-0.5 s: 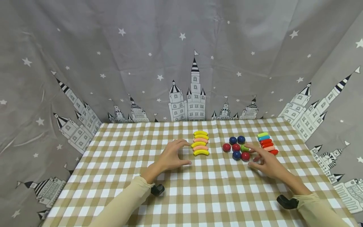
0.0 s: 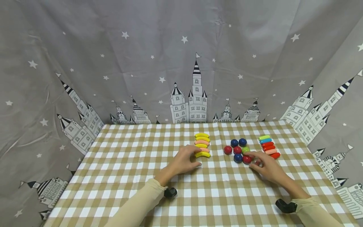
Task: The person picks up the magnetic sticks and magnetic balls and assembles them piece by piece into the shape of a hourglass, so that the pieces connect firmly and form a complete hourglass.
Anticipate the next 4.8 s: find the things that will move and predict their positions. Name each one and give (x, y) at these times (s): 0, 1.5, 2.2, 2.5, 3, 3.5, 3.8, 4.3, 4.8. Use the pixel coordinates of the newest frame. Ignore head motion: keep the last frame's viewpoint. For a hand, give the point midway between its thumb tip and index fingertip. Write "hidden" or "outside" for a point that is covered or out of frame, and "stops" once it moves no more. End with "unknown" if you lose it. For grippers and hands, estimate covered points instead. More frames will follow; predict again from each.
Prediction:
yellow curved magnetic stick: (202, 154) (198, 161) (191, 161) (190, 160) (190, 161) (191, 162) (191, 163) (188, 167) (185, 172)
red magnetic ball: (247, 159) (244, 166) (219, 163) (209, 161) (204, 162) (200, 161) (200, 161) (197, 162) (194, 163)
left hand: (195, 157) (194, 161) (184, 161) (183, 161) (183, 161) (184, 163) (188, 162) (186, 164) (184, 166)
right hand: (240, 159) (236, 165) (211, 163) (202, 161) (196, 161) (193, 160) (193, 160) (192, 156) (196, 151)

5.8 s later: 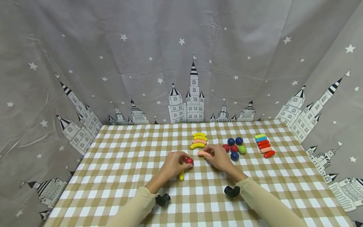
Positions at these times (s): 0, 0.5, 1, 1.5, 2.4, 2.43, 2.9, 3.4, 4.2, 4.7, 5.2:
yellow curved magnetic stick: (181, 175) (181, 175) (180, 174) (180, 175) (182, 175) (182, 175) (182, 177) (182, 176) (183, 177) (182, 176) (187, 180)
red magnetic ball: (189, 162) (187, 161) (185, 160) (183, 161) (183, 162) (183, 162) (183, 162) (183, 162) (184, 162) (184, 165) (184, 168)
pink curved magnetic stick: (205, 154) (203, 158) (194, 157) (193, 157) (195, 158) (195, 158) (194, 158) (194, 158) (195, 158) (196, 159) (192, 159)
left hand: (185, 161) (183, 161) (181, 160) (179, 161) (180, 160) (180, 161) (180, 162) (179, 161) (183, 160) (191, 157) (189, 157)
right hand: (196, 154) (193, 157) (188, 157) (186, 157) (204, 158) (206, 158) (226, 157) (226, 156) (224, 158) stops

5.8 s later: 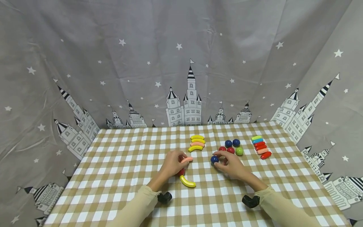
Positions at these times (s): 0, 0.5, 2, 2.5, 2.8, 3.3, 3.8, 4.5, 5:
yellow curved magnetic stick: (187, 183) (188, 183) (192, 188) (192, 188) (192, 188) (191, 187) (192, 187) (192, 187) (196, 185)
red magnetic ball: (181, 172) (180, 173) (181, 181) (180, 180) (180, 180) (180, 180) (181, 181) (181, 181) (184, 180)
pink curved magnetic stick: (186, 161) (184, 161) (180, 169) stops
dark blue magnetic ball: (214, 160) (199, 160) (189, 161) stops
yellow curved magnetic stick: (195, 148) (195, 148) (195, 148) (195, 148) (195, 151) (202, 154) (202, 155) (205, 157) (202, 157)
right hand: (207, 159) (191, 158) (189, 149) (190, 150) (190, 151) (196, 155) (195, 155) (199, 157) (195, 157)

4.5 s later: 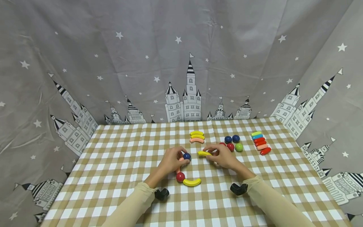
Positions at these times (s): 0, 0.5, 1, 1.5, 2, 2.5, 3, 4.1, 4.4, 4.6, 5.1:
yellow curved magnetic stick: (192, 183) (195, 181) (197, 181) (205, 176) (206, 176) (206, 175) (208, 170) stops
red magnetic ball: (180, 177) (184, 177) (184, 178) (193, 177) (193, 178) (194, 178) (198, 176) stops
pink curved magnetic stick: (179, 166) (180, 167) (181, 168) (186, 170) stops
yellow curved magnetic stick: (205, 154) (201, 153) (196, 154) stops
left hand: (182, 156) (182, 156) (182, 156) (182, 156) (182, 157) (181, 158) (180, 158) (182, 156) (186, 154) stops
right hand: (198, 153) (194, 154) (190, 154) (190, 153) (192, 154) (206, 150) (224, 145) (231, 146) (231, 148) stops

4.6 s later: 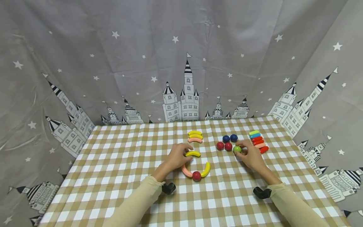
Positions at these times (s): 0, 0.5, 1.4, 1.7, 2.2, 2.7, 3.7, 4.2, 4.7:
yellow curved magnetic stick: (206, 170) (207, 170) (206, 170) (206, 169) (206, 170) (206, 170) (207, 167) (207, 166) (208, 162)
red magnetic ball: (196, 176) (196, 176) (197, 176) (197, 177) (197, 176) (196, 176) (200, 176) (201, 176) (208, 175)
pink curved magnetic stick: (186, 172) (186, 172) (186, 173) (186, 173) (186, 173) (186, 173) (188, 175) (190, 175) (196, 180)
green magnetic ball: (237, 150) (237, 151) (221, 154) (212, 154) (202, 156) (200, 156) stops
right hand: (229, 148) (229, 149) (214, 153) (204, 154) (195, 155) (193, 155) (199, 161) stops

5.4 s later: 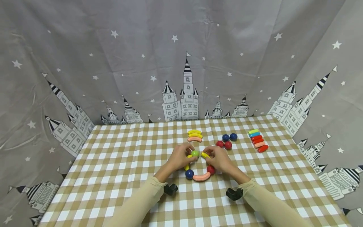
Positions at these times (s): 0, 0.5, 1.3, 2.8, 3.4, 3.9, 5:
yellow curved magnetic stick: (206, 158) (205, 157) (205, 157) (199, 148) stops
red magnetic ball: (211, 170) (211, 169) (211, 168) (209, 152) stops
pink curved magnetic stick: (202, 178) (202, 178) (202, 177) (211, 163) stops
dark blue magnetic ball: (189, 174) (190, 175) (190, 174) (202, 170) stops
right hand: (198, 156) (196, 156) (202, 167) (207, 152) (240, 149) (251, 149) (252, 151)

